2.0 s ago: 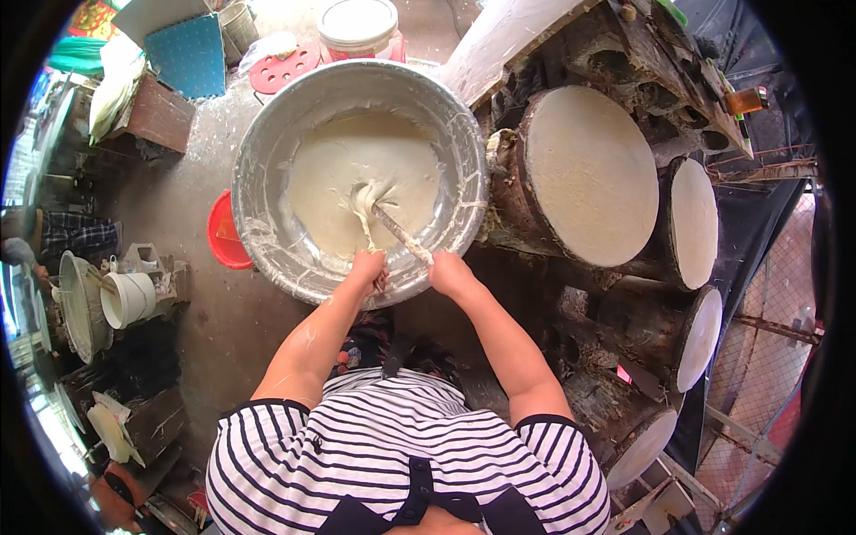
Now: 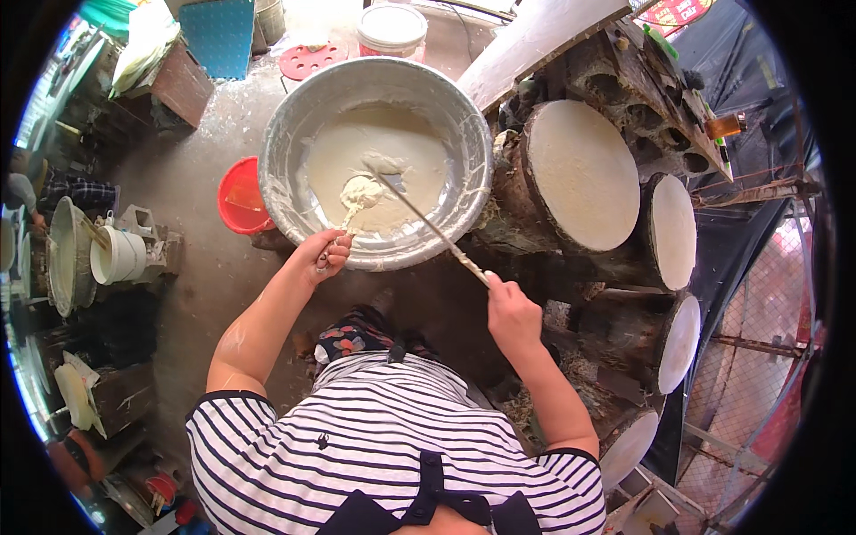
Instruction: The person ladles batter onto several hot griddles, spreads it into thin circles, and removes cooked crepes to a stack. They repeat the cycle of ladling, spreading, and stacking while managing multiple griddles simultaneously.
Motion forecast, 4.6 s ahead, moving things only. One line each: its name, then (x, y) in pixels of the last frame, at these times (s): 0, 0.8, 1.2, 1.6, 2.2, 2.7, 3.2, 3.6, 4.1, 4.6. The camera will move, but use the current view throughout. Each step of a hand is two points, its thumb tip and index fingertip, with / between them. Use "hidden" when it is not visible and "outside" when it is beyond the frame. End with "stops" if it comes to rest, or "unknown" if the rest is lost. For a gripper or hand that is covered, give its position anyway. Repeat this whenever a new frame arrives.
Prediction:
metal ladle: (348, 219) (306, 207) (327, 191) (450, 163) (674, 437) (627, 480) (619, 475) (624, 474) (637, 469) (648, 478)
long wooden-handled spatula: (439, 234) (405, 195) (447, 186) (590, 225) (582, 479) (571, 479) (586, 465) (592, 463) (599, 468) (604, 465)
left hand: (340, 231)/(338, 235) (284, 237)/(282, 244) (311, 222)/(310, 228) (414, 197)/(408, 203) (676, 424)/(668, 426) (625, 471)/(626, 465) (622, 456)/(624, 455) (630, 450)/(632, 458) (633, 452)/(638, 457) (645, 467)/(640, 467)
right hand: (489, 292)/(486, 274) (440, 213)/(434, 217) (508, 250)/(506, 235) (556, 310)/(560, 300) (565, 463)/(565, 461) (565, 461)/(566, 458) (585, 444)/(587, 443) (593, 443)/(593, 444) (596, 451)/(594, 456) (600, 452)/(596, 455)

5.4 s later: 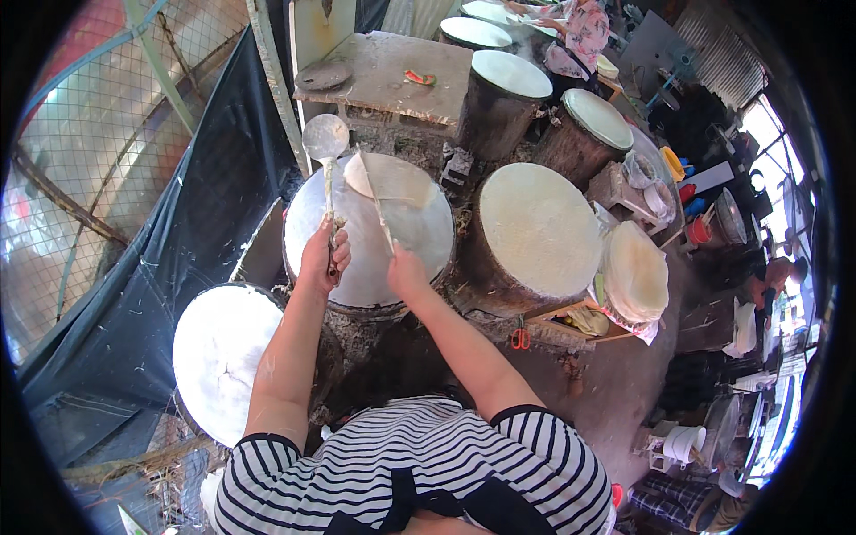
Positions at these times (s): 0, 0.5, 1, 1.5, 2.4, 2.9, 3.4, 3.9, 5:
metal ladle: (329, 191) (313, 204) (309, 208) (310, 218) (292, 247) (288, 253) (284, 274) (273, 285) (321, 265)
long wooden-handled spatula: (381, 218) (380, 218) (385, 210) (378, 199) (360, 213) (355, 230) (364, 244) (316, 298) (373, 314)
left hand: (331, 218)/(339, 224) (324, 230)/(330, 240) (322, 238)/(333, 252) (323, 251)/(338, 261) (301, 285)/(323, 288) (302, 302)/(325, 297) (297, 326)/(321, 321) (277, 330)/(300, 336) (303, 296)/(321, 315)
right hand: (400, 261)/(401, 242) (400, 248)/(399, 236) (407, 249)/(402, 234) (409, 229)/(399, 217) (405, 221)/(389, 217) (418, 218)/(397, 218) (428, 219)/(412, 216) (325, 329)/(322, 335) (376, 345)/(376, 355)

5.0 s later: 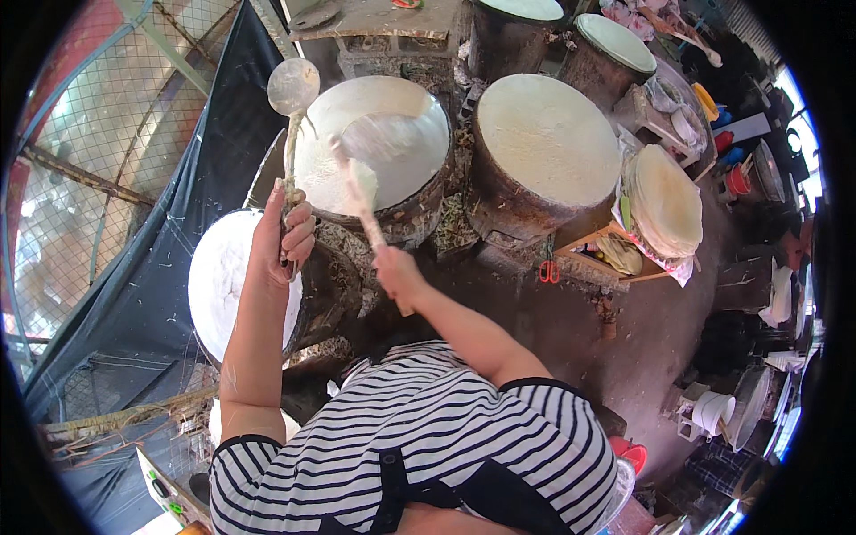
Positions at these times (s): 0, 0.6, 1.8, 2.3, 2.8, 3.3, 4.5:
metal ladle: (290, 158) (320, 143) (328, 154) (335, 159) (334, 159) (334, 162) (324, 184)
long wooden-handled spatula: (370, 225) (417, 206) (433, 154) (439, 135) (444, 153) (400, 168) (359, 221)
left hand: (275, 188)/(292, 205) (309, 168)/(325, 183) (318, 182)/(334, 193) (328, 185)/(340, 200) (350, 204)/(345, 211) (351, 207)/(345, 199) (348, 222)/(345, 216)
right hand: (374, 256)/(375, 268) (426, 231)/(425, 252) (462, 191)/(468, 192) (449, 164)/(449, 144) (451, 193)/(455, 168) (429, 211)/(429, 185) (370, 249)/(370, 229)

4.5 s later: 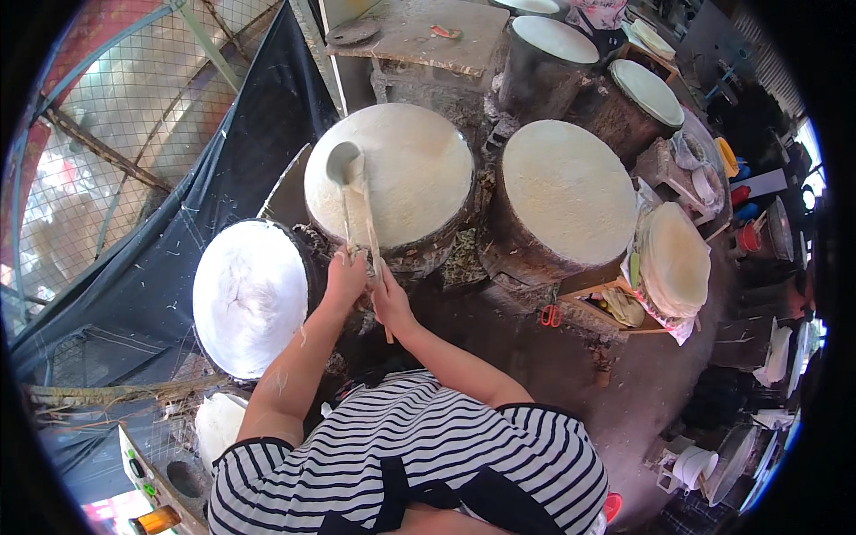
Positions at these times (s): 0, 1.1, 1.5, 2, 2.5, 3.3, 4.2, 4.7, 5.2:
metal ladle: (345, 209) (298, 292) outside outside outside outside outside outside outside
long wooden-handled spatula: (374, 250) (429, 199) (350, 390) outside outside outside outside (564, 519) (519, 525)
thin round crepe: (219, 425) (219, 425) (219, 425) (219, 425) (228, 469) (585, 362) (670, 261) (675, 249) (675, 249)
left hand: (364, 251)/(361, 244) (298, 373)/(321, 352) outside outside outside outside outside outside/(558, 533) (546, 530)/(544, 524)
right hand: (380, 280)/(384, 260) (470, 215)/(461, 196) (409, 405)/(378, 381) outside (239, 458)/(243, 453) (604, 338)/(583, 324) (693, 282)/(691, 283) (586, 374)/(582, 371) (525, 516)/(526, 510)

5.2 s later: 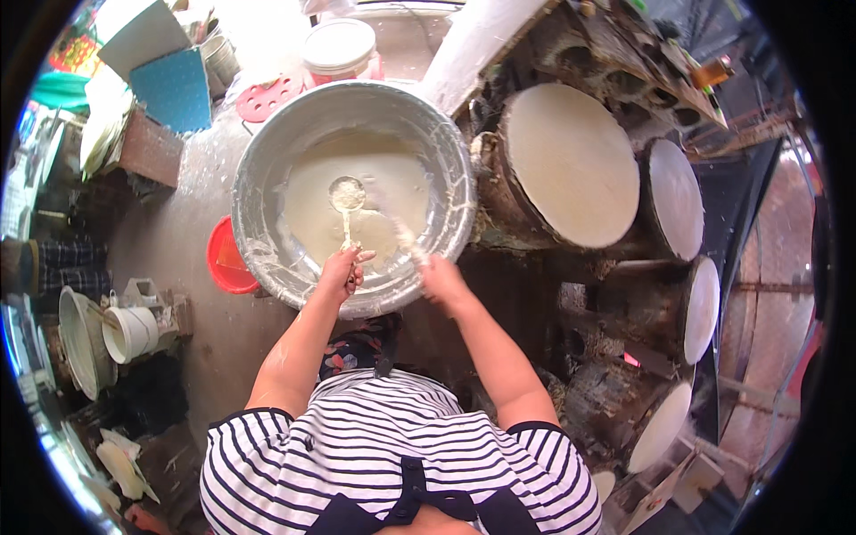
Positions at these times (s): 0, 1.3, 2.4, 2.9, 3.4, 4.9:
metal ladle: (346, 225) (295, 101) (700, 241) (746, 339) (717, 343) (722, 300)
long wooden-handled spatula: (412, 246) (551, 28) (671, 321) (674, 372) (675, 374) (692, 347)
left hand: (357, 248)/(366, 256) (347, 202)/(353, 202) (682, 260)/(681, 283) (741, 332)/(739, 335) (706, 344)/(701, 342) (704, 308)/(707, 299)
right hand: (421, 267)/(423, 274) (623, 114)/(603, 97) (646, 335)/(643, 334) (660, 380)/(659, 378) (662, 378)/(661, 374) (678, 350)/(680, 348)

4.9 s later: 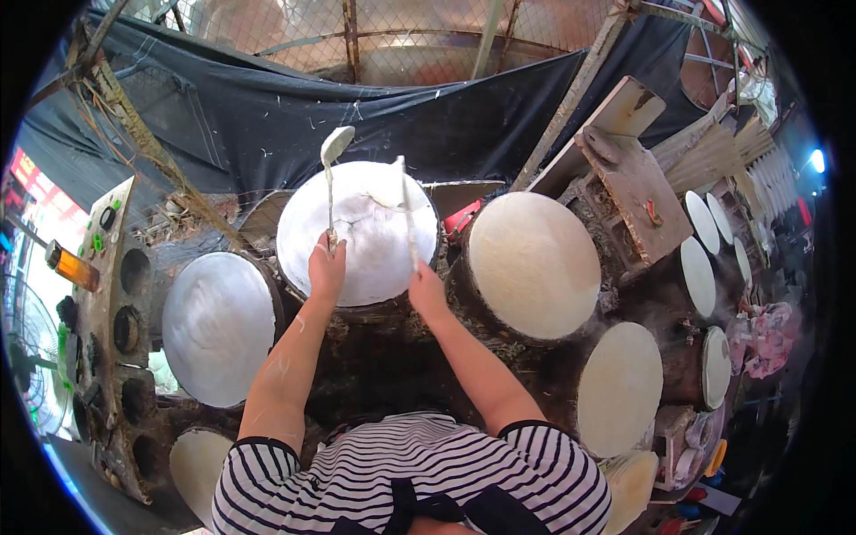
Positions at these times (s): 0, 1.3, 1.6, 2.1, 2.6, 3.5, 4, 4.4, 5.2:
metal ladle: (330, 194) (294, 227) (288, 236) (279, 243) (259, 268) (246, 287) (254, 312) (252, 321) (262, 330)
long wooden-handled spatula: (411, 234) (377, 214) (387, 198) (353, 243) (367, 241) (365, 225) (366, 241) (314, 295) (348, 325)
left hand: (343, 243)/(331, 232) (312, 261)/(315, 272) (308, 271)/(311, 281) (302, 276)/(307, 282) (283, 299)/(290, 308) (271, 324)/(284, 337) (279, 347)/(291, 353) (272, 358)/(281, 366) (277, 368)/(283, 378)
right hand: (414, 274)/(412, 262) (388, 248)/(387, 235) (397, 239)/(394, 226) (389, 273)/(381, 259) (402, 247)/(389, 241) (407, 211)/(393, 214) (425, 220)/(413, 215) (328, 324)/(328, 328) (348, 344)/(340, 357)

